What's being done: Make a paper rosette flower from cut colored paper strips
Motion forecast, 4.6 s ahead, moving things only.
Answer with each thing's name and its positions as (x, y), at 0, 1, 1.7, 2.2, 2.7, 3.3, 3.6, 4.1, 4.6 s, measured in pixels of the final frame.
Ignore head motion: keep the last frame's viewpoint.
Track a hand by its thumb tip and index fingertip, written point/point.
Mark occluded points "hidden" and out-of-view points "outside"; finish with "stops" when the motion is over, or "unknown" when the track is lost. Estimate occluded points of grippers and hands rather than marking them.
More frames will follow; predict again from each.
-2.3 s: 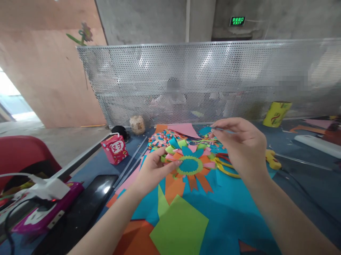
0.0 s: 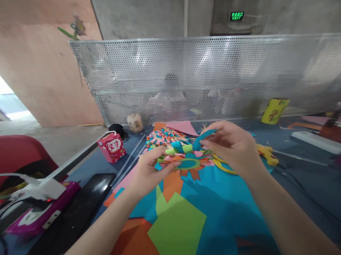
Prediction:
multicolored paper rosette: (186, 162) (186, 158) (185, 162) (186, 162) (186, 163) (178, 153) (178, 147) (178, 146) (174, 146)
blue paper strip: (202, 137) (202, 139) (191, 124) (195, 124) (195, 125) (199, 145) (205, 150) (208, 149) (188, 157)
yellow hot glue gun: (266, 152) (266, 152) (266, 152) (266, 152) (266, 152) (266, 152) (266, 152) (266, 152) (258, 140)
left hand: (176, 164)/(177, 158) (174, 162)/(176, 155) (176, 157)/(172, 155) (177, 157)/(173, 153) (177, 158)/(173, 155) (170, 158)/(174, 153) (168, 163)/(176, 158) (170, 163)/(177, 158) (167, 157)/(174, 153)
right hand: (201, 142)/(205, 134) (204, 141)/(207, 136) (199, 136)/(196, 132) (199, 137)/(197, 133) (199, 137)/(197, 135) (200, 146)/(200, 142) (206, 152)/(209, 152) (204, 155)/(205, 153) (225, 122)/(218, 124)

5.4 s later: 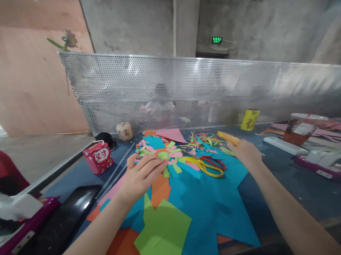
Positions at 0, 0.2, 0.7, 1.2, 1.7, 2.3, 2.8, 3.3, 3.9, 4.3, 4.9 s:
yellow hot glue gun: (232, 140) (208, 139) (200, 147) (200, 146) (201, 146) (201, 148) (201, 148) (201, 146) (209, 141) (234, 151) (238, 159)
left hand: (158, 167)/(166, 164) (159, 167)/(166, 164) (157, 166)/(164, 163) (156, 166)/(165, 162) (156, 166)/(164, 162) (156, 165)/(164, 161) (156, 165)/(164, 161) (154, 166)/(164, 160) (151, 162)/(160, 157) (154, 161)/(159, 160) (155, 155)/(152, 152)
right hand: (227, 143)/(234, 145) (210, 149)/(215, 141) (205, 157)/(208, 150) (207, 155)/(209, 149) (208, 154)/(210, 147) (206, 157)/(211, 150) (207, 156)/(209, 148) (210, 156)/(209, 148) (211, 151)/(216, 144) (228, 150)/(234, 155) (177, 149)/(169, 133)

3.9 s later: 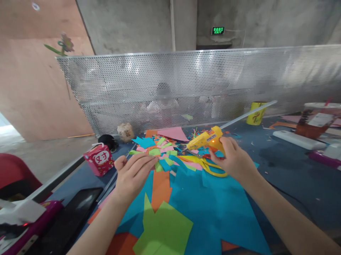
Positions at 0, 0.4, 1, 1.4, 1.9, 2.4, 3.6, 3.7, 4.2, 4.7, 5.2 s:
multicolored paper rosette: (156, 153) (161, 154) (158, 156) (157, 158) (159, 156) (165, 164) (168, 166) (167, 166) (167, 167) (164, 167) (161, 164)
blue paper strip: hidden hidden (162, 134) (173, 143) (175, 160) (179, 160) (179, 153) (178, 152) (178, 153) (168, 144) (164, 141)
yellow hot glue gun: (209, 140) (238, 148) (244, 158) stops
left hand: (149, 164)/(157, 158) (151, 163)/(156, 161) (152, 157)/(150, 153) (155, 163)/(155, 160) (152, 168)/(156, 164) (156, 167)/(160, 164) (162, 167)/(162, 162) (162, 168)/(162, 162) (162, 167)/(163, 164) (157, 163)/(156, 160) (155, 160)/(153, 161)
right hand: (212, 150)/(218, 142) (232, 147)/(239, 152) (172, 150)/(163, 134) (174, 153)/(168, 132) (183, 168)/(171, 157) (183, 164)/(172, 157) (182, 154)/(174, 144) (182, 155)/(174, 150) (181, 154)/(174, 152) (169, 139)/(166, 143) (165, 140)/(162, 140)

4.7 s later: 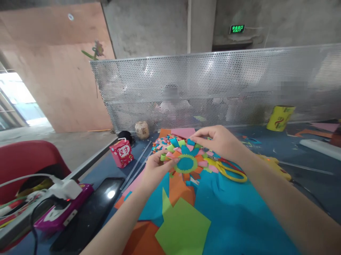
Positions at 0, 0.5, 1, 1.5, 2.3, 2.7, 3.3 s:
multicolored paper rosette: (185, 164) (182, 161) (181, 161) stops
blue paper strip: (191, 142) (185, 140) (184, 139) (182, 138) stops
left hand: (179, 159)/(177, 157) (177, 156)/(173, 158) (176, 156)/(174, 156) (175, 154)/(172, 154) (174, 154)/(170, 156) stops
right hand: (192, 138)/(188, 141) (186, 138)/(183, 138) (186, 138)/(182, 138) (182, 135)/(178, 136) (180, 129)/(177, 133) (180, 134)/(176, 135) (179, 133)/(176, 133)

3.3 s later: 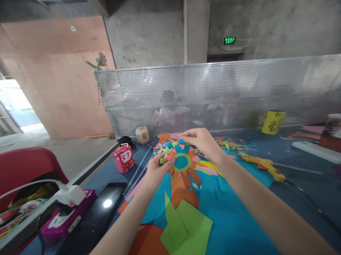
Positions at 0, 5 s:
multicolored paper rosette: (181, 162) (178, 172)
yellow hot glue gun: (264, 165) (255, 159)
right hand: (181, 137)/(177, 138) (246, 158)/(261, 160)

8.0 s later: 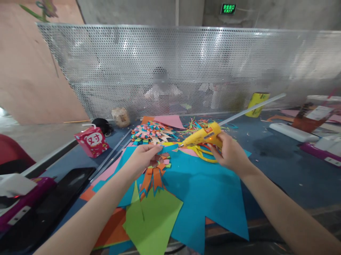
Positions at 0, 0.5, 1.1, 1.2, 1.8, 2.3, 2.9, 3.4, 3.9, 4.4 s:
multicolored paper rosette: (156, 164) (156, 164) (156, 164) (156, 164) (156, 164) (156, 164) (151, 161) (152, 160) (147, 138) (149, 146)
yellow hot glue gun: (206, 135) (206, 134) (207, 133) (210, 130) (233, 136) (242, 144) stops
blue paper strip: (170, 149) (170, 149) (170, 149) (170, 149) (176, 154) (174, 153) (167, 131) (174, 132) (171, 134) (174, 132)
left hand: (166, 146)/(162, 153) (166, 146)/(160, 153) (166, 146)/(161, 153) (167, 148)/(161, 155) (176, 151)/(173, 158) (176, 150)/(176, 162) (148, 154)/(141, 154) (149, 156)/(141, 152) (139, 137)/(138, 133) (142, 147)/(142, 138)
right hand: (209, 145)/(210, 137) (210, 143)/(212, 136) (211, 143)/(213, 135) (211, 141)/(216, 132) (232, 133)/(239, 132) (182, 152)/(179, 154) (168, 136)/(170, 137) (174, 131)/(174, 133) (172, 131)/(171, 134) (174, 128)/(173, 130)

